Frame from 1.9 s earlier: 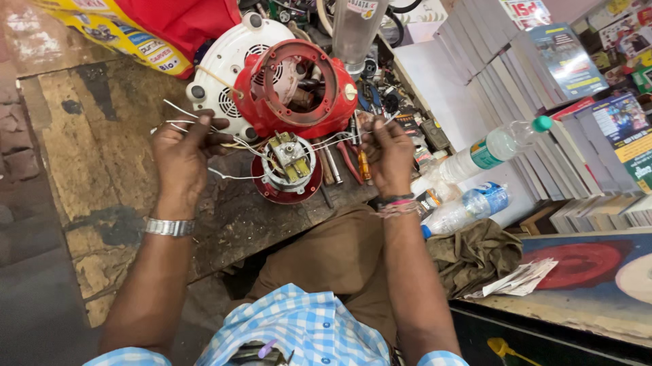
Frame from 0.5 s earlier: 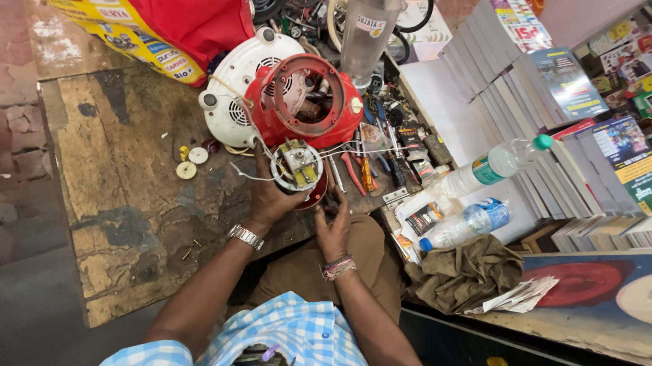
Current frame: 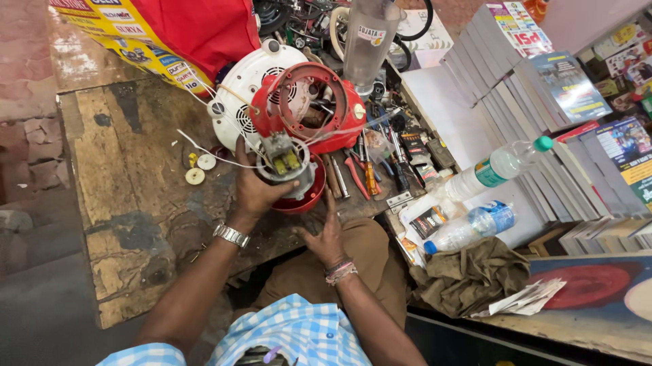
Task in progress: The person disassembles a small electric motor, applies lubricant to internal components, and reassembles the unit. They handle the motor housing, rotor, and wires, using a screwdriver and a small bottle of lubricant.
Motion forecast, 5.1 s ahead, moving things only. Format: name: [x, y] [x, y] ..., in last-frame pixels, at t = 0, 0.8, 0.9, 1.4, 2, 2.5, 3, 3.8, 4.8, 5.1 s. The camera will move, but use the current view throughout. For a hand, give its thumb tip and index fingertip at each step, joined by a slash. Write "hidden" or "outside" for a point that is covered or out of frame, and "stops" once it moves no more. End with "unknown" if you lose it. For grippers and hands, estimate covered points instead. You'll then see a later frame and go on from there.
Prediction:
grey metal electric motor with white wires: [284, 165] [289, 166] [296, 170] [317, 181] [318, 182] [319, 181] [317, 182] [313, 184] [247, 166] [259, 166]
left hand: [295, 184]/[241, 136] [279, 180]/[257, 126] [288, 188]/[257, 125] [315, 199]/[272, 128] [314, 199]/[276, 131] [316, 197]/[278, 131] [314, 197]/[277, 130] [308, 199]/[273, 133] [208, 157]/[248, 145] [216, 152]/[262, 143]
right hand: [297, 227]/[333, 191] [335, 194]/[324, 178] [340, 195]/[326, 179] [353, 196]/[325, 186] [352, 201]/[328, 191] [356, 200]/[326, 192] [352, 199]/[323, 190] [349, 202]/[323, 192] [348, 195]/[355, 184] [342, 196]/[338, 183]

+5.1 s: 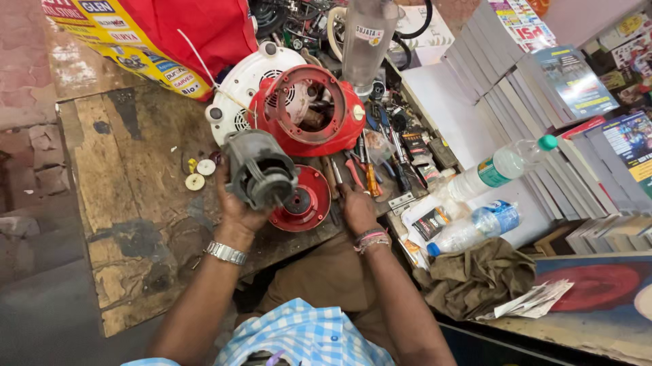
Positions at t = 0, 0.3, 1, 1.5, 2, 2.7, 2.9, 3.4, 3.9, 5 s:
grey metal electric motor with white wires: [259, 170] [269, 184] [277, 184] [263, 188] [279, 175] [295, 180] [296, 179] [291, 179] [284, 187] [297, 182]
short silver metal tube: [336, 174] [346, 176] [312, 168] [361, 164] [341, 170] stops
left hand: [216, 157]/[262, 146] [224, 161]/[269, 151] [250, 168]/[288, 154] [234, 170]/[265, 155] [264, 171]/[273, 151] [286, 182]/[278, 142] [288, 186]/[278, 141] [280, 190]/[272, 148] [270, 190]/[255, 163] [313, 208]/[260, 162]
right hand: [344, 197]/[340, 184] [343, 188]/[356, 180] [329, 185]/[339, 177] [354, 193]/[362, 186] [336, 190]/[333, 180] [338, 193]/[321, 182] [341, 196]/[323, 187] [340, 197]/[321, 195] [347, 199]/[356, 191] [347, 203]/[355, 192]

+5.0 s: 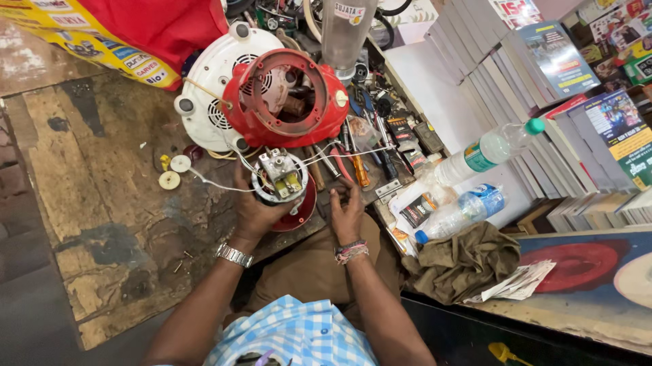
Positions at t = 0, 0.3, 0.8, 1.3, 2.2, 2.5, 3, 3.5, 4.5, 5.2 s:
grey metal electric motor with white wires: [279, 177] [276, 192] [277, 191] [277, 191] [277, 191] [277, 191] [277, 191] [280, 183] [260, 148] [259, 149]
red plastic mixer housing: [286, 98] [286, 98] [286, 98] [282, 95] [185, 88] stops
small beige lubricant bottle with red nozzle: hidden hidden hidden hidden [296, 108] [290, 110] [342, 160] [343, 179] [354, 165] [340, 165]
left hand: [299, 199]/[239, 154] [288, 219]/[243, 173] [248, 163]/[237, 118] [274, 142]/[265, 112] [229, 208]/[203, 189] [238, 219]/[219, 197] [261, 226]/[222, 187] [294, 201]/[237, 139] [238, 137]/[239, 118] [235, 136]/[247, 124]
right hand: [333, 191]/[341, 180] [334, 190]/[343, 181] [336, 187]/[343, 180] [335, 188]/[342, 182] [307, 135]/[313, 117] [292, 124]/[299, 103] [336, 175]/[341, 163] [342, 194]/[348, 178] [346, 174]/[377, 143] [332, 174]/[361, 142]

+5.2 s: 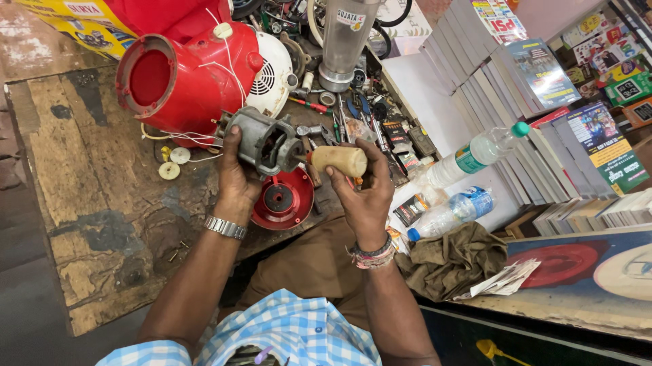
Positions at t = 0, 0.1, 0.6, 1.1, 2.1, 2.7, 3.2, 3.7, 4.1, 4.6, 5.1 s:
grey metal electric motor with white wires: [261, 141] [261, 142] [261, 138] [266, 135] [271, 135] [274, 140] [244, 148] [246, 151] [254, 149] [268, 152] [276, 160]
small beige lubricant bottle with red nozzle: [337, 161] [336, 161] [354, 157] [328, 152] [328, 152] [382, 143] [381, 158] [373, 172] stops
left hand: [236, 131]/[247, 121] [235, 132]/[248, 121] [255, 132]/[216, 113] [273, 133]/[215, 103] [275, 131]/[221, 98] [280, 135]/[224, 100] [235, 140]/[190, 117] [236, 143]/[196, 123] [244, 145]/[199, 121] [269, 150]/[232, 112] [280, 159]/[241, 122]
right hand: [330, 170]/[358, 140] [329, 171]/[357, 140] [348, 165]/[380, 137] [320, 163]/[343, 129] [320, 162]/[344, 128] [392, 151]/[408, 138] [376, 168]/[397, 158] [363, 180]/[388, 170] [357, 177]/[379, 165] [297, 176]/[314, 150] [309, 183]/[325, 162]

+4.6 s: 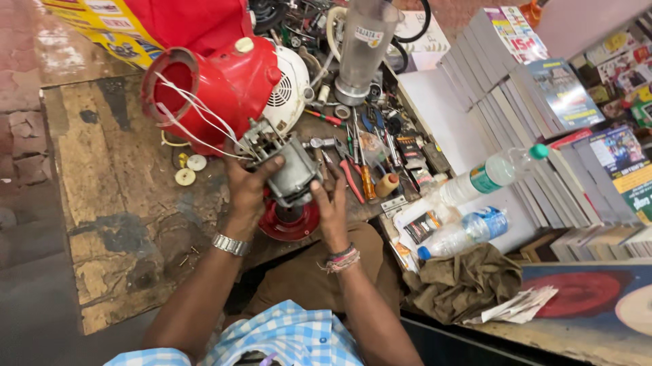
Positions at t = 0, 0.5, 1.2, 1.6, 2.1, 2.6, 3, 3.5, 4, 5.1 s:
grey metal electric motor with white wires: [281, 164] [291, 171] [294, 171] [296, 172] [293, 172] [290, 171] [289, 171] [290, 173] [293, 172] [293, 168]
left hand: [283, 161]/[248, 122] [293, 170]/[257, 132] [296, 169]/[260, 132] [297, 170]/[259, 131] [291, 169]/[259, 133] [288, 168]/[260, 133] [285, 166]/[256, 132] [286, 166]/[257, 132] stops
right hand: [308, 187]/[327, 161] [320, 194]/[337, 174] [320, 198]/[340, 179] [315, 202]/[342, 182] [309, 200]/[338, 180] [316, 197]/[340, 179] [303, 202]/[337, 178] [300, 204]/[338, 180] [298, 206]/[321, 182] [295, 205]/[323, 182]

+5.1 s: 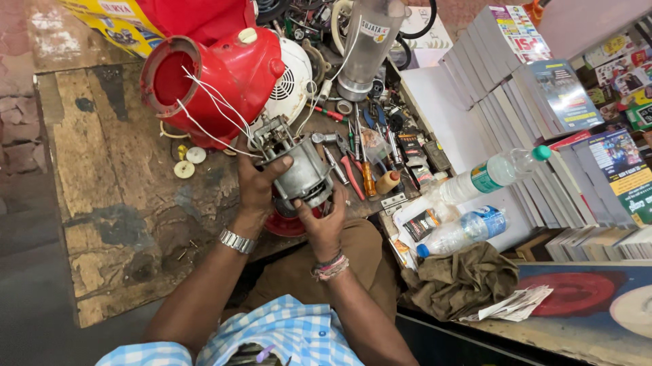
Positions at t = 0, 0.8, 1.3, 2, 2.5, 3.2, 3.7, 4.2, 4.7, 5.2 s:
grey metal electric motor with white wires: [293, 163] [295, 163] [279, 159] [295, 171] [331, 184] [295, 193] [297, 196] [297, 194] [301, 195] [302, 200]
orange-handled screwdriver: [367, 173] [367, 173] [367, 173] [367, 173] [367, 173] [367, 173] [363, 168] [361, 164] [412, 150] [375, 180]
left hand: [287, 161]/[262, 123] [290, 162]/[260, 120] [271, 153]/[244, 121] [292, 195]/[236, 123] [265, 181]/[264, 147] [275, 175]/[255, 138] [304, 217]/[288, 158] [306, 217]/[291, 159] [310, 200]/[308, 167] [315, 185]/[319, 161]
right hand: [295, 200]/[323, 178] [312, 196]/[337, 175] [302, 210]/[343, 176] [347, 185]/[311, 172] [364, 163]/[374, 150] [286, 184]/[297, 160] [327, 180]/[348, 143] [360, 189]/[363, 174] [423, 127]/[438, 120] [459, 152]/[437, 151]

